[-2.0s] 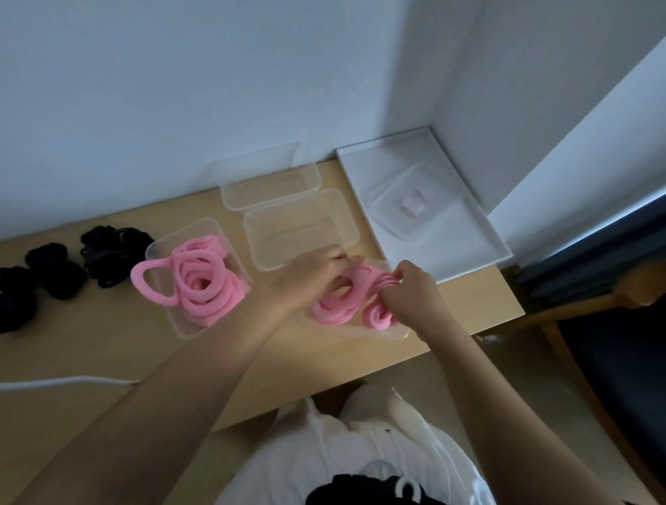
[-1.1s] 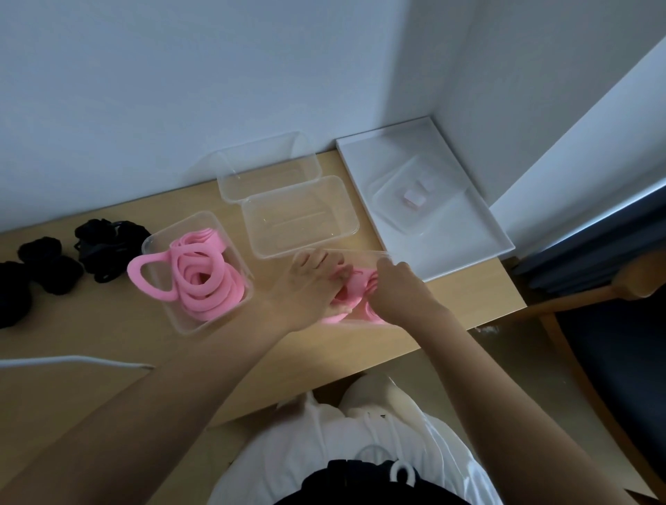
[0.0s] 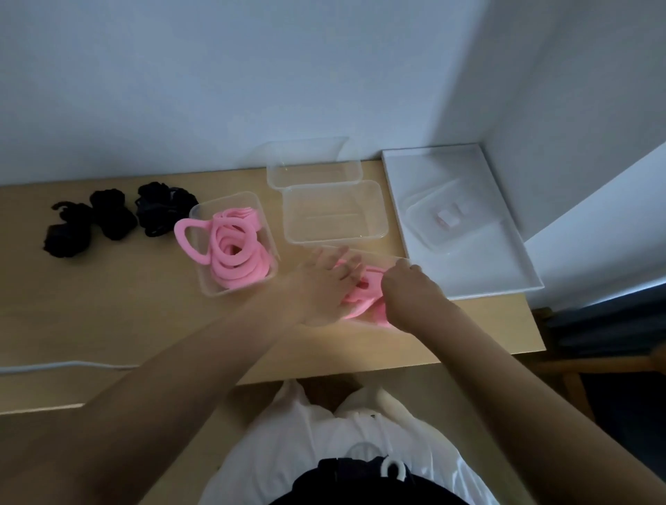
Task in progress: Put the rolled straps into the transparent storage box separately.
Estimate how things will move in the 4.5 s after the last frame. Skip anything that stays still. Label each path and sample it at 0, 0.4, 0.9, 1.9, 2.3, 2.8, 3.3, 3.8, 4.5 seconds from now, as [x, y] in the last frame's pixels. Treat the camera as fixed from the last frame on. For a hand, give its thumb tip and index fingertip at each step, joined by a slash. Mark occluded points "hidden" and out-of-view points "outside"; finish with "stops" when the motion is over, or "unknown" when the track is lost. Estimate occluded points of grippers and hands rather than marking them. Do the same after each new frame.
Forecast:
pink resistance band: [364, 292] [353, 293] [350, 283] [354, 286] [367, 301] stops
rolled black strap: [153, 205] [153, 205] [153, 205] [153, 205] [153, 205] [153, 205] [155, 194] [180, 139] [301, 169]
rolled black strap: [176, 209] [176, 209] [176, 209] [176, 209] [176, 209] [176, 209] [177, 217] [234, 157] [320, 167]
left hand: [361, 297]/[367, 260] [349, 290]/[349, 261] [337, 290]/[342, 276] [329, 273]/[335, 245] [243, 247]/[249, 224] [128, 214]/[129, 208] [156, 198]/[139, 192] [179, 147]/[169, 135] [301, 171]/[297, 153]
right hand: [392, 293]/[391, 271] [364, 288]/[359, 282] [357, 292]/[351, 283] [354, 255]/[358, 264] [250, 229]/[251, 225] [148, 196]/[158, 189] [179, 220]/[179, 207] [241, 160]/[239, 138] [335, 169]/[325, 159]

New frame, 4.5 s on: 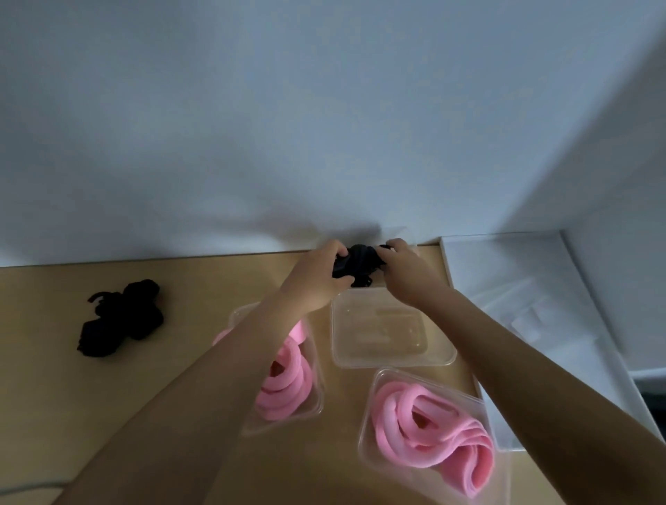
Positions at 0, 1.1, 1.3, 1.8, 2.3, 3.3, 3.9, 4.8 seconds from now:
rolled black strap: [351, 267] [363, 278] [351, 279] [358, 276] stops
rolled black strap: [103, 327] [103, 327] [103, 327] [103, 327] [102, 315] [367, 320] [375, 353] [370, 359]
rolled black strap: [143, 308] [143, 308] [143, 308] [143, 308] [132, 305] [437, 303] [400, 320] [372, 321]
left hand: [352, 274]/[347, 251] [360, 284]/[365, 268] [334, 271]/[340, 257] [189, 303]/[192, 285] [125, 325]/[104, 310] [358, 335]/[363, 293] [352, 328]/[366, 317] [354, 341]/[343, 336]
right hand: [388, 265]/[376, 250] [388, 261]/[389, 258] [372, 258]/[371, 259] [197, 298]/[196, 279] [119, 319]/[145, 291] [436, 318]/[440, 283] [409, 337]/[394, 296] [397, 326]/[379, 282]

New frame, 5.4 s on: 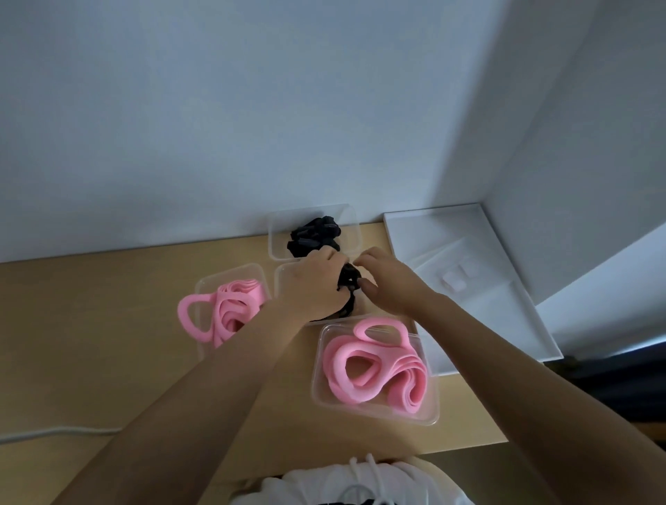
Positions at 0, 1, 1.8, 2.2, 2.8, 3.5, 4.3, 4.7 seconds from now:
rolled black strap: [338, 305] [322, 303] stops
clear lid with label: [456, 277] [456, 277] [456, 277] [460, 264] [420, 231] [211, 319] [116, 405] [118, 405]
clear lid with label: hidden hidden hidden hidden [417, 233] [211, 324] [117, 408] [116, 410]
clear lid with label: hidden hidden hidden hidden [410, 235] [233, 328] [68, 428] [67, 425]
left hand: [343, 279]/[348, 255] [417, 279]/[417, 271] [415, 269]/[406, 262] [437, 272]/[424, 282] [373, 234]/[377, 230] [162, 336]/[159, 351] [11, 491]/outside [40, 438]/[51, 437]
right hand: [359, 275]/[352, 259] [454, 290]/[444, 276] [446, 304]/[448, 275] [441, 303]/[453, 272] [469, 238]/[464, 233] [276, 305]/[279, 314] [167, 377]/[169, 383] [182, 368]/[183, 372]

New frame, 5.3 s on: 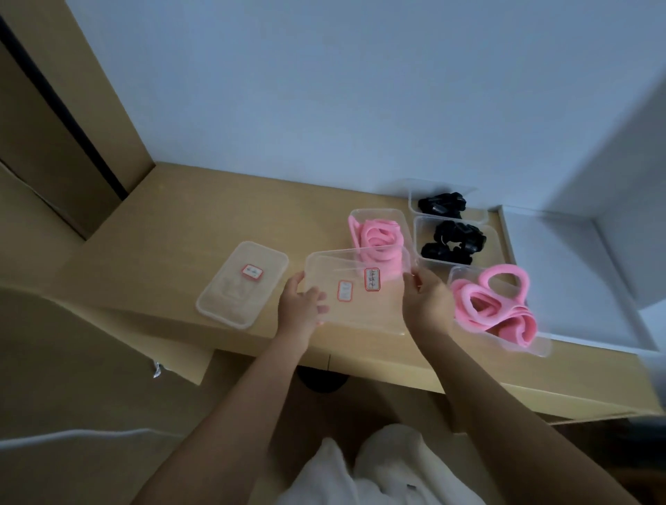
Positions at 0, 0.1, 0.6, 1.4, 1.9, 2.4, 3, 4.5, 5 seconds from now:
pink resistance band: [494, 310] [494, 310] [494, 310] [494, 310] [496, 315] [485, 315] [478, 316] stops
clear lid with label: [359, 285] [364, 292] [404, 292] [537, 289] [536, 296] [493, 302] [483, 311] [484, 309] [489, 310]
clear lid with label: [358, 293] [366, 313] stops
left hand: [313, 287]/[304, 269] [316, 295]/[310, 277] [316, 316]/[318, 307] [478, 272]/[482, 256] [494, 305]/[479, 305] [459, 298]/[460, 297] [440, 289]/[442, 269] [489, 322]/[466, 282] [358, 307]/[336, 300]
right hand: [411, 275]/[407, 290] [415, 284]/[409, 294] [463, 308]/[453, 305] [613, 311]/[597, 309] [608, 316]/[597, 313] [557, 317]/[548, 321] [542, 314]/[537, 303] [486, 306]/[482, 289] [421, 311]/[413, 306]

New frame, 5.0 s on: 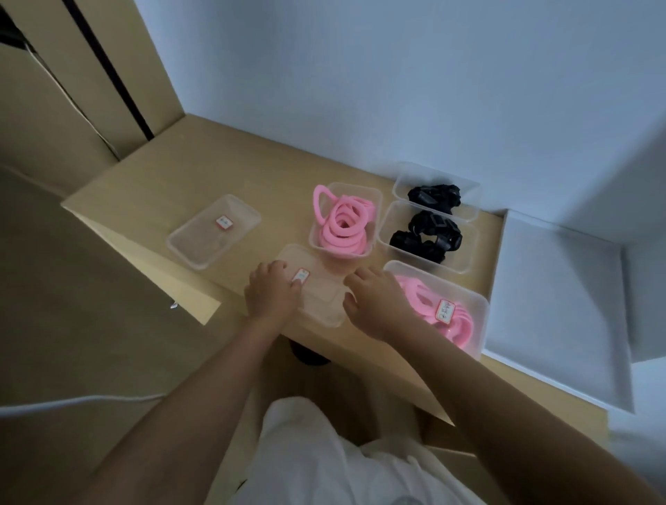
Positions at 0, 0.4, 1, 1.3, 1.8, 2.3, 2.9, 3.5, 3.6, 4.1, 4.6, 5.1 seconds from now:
pink resistance band: [344, 223] [344, 223] [344, 223] [344, 223] [344, 223] [349, 225] [329, 213] [332, 216] [332, 217] [330, 216] [330, 214] [336, 219]
clear lid with label: [310, 284] [311, 284] [307, 284] [286, 267] [364, 223] [377, 220] [340, 212] [348, 218] [347, 213] [335, 209] [345, 220] [340, 211]
left hand: [298, 273]/[282, 263] [297, 275]/[271, 263] [283, 262]/[281, 254] [272, 226]/[278, 222] [315, 183]/[323, 194] [336, 216]/[352, 219] [313, 215]/[321, 225] [312, 222]/[318, 190] [312, 223]/[319, 190] [313, 196]/[314, 186] [320, 199]/[320, 181] [317, 222]/[314, 193]
right hand: [346, 288]/[346, 283] [325, 275]/[326, 274] [296, 267]/[307, 252] [302, 242]/[317, 236] [394, 214]/[385, 229] [407, 212]/[395, 222] [366, 202]/[359, 217] [374, 199]/[373, 213] [375, 197]/[371, 209] [363, 191]/[358, 208] [374, 203]/[375, 212] [370, 200]/[366, 208]

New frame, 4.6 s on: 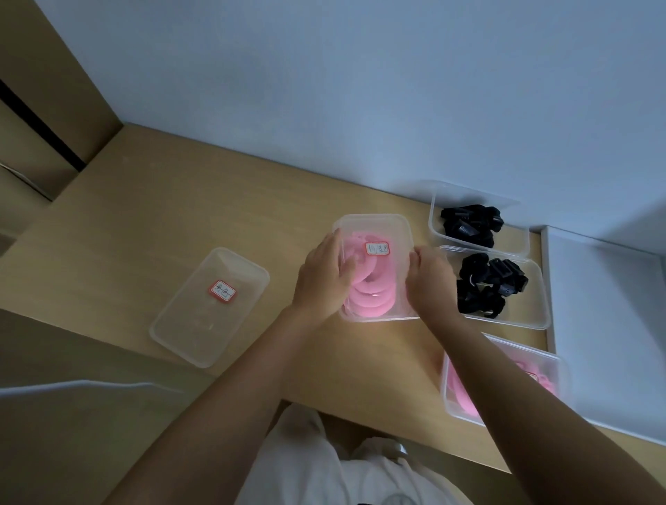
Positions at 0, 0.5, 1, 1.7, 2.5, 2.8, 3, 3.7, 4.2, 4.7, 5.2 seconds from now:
pink resistance band: [369, 274] [374, 276] [378, 277] [378, 277] [378, 277] [361, 270] [352, 264] [340, 267] stops
transparent storage box: [375, 270] [375, 270] [375, 270] [375, 270] [375, 270] [359, 268] [347, 264] stops
clear lid with label: [378, 267] [371, 257] [374, 269] [376, 273] [379, 273] [359, 265] [347, 260] stops
clear lid with label: [210, 306] [210, 306] [210, 306] [210, 306] [210, 306] [210, 306] [210, 306] [204, 306] [210, 298] [327, 241] [501, 284]
left hand: [351, 253]/[345, 225] [346, 277]/[336, 240] [341, 257]/[354, 263] [351, 265]/[343, 229] [419, 318]/[363, 240] [382, 299]/[358, 225] [376, 310]/[354, 226] [203, 319]/[140, 308] [188, 310]/[152, 306] [281, 242]/[265, 222] [464, 271]/[447, 244]
right hand: [417, 250]/[414, 256] [412, 247]/[403, 253] [411, 257]/[413, 247] [423, 279]/[410, 262] [374, 236]/[372, 215] [370, 237]/[390, 219] [362, 239]/[388, 223] [227, 292]/[240, 271] [249, 255]/[250, 252] [389, 212]/[381, 210] [574, 280]/[568, 280]

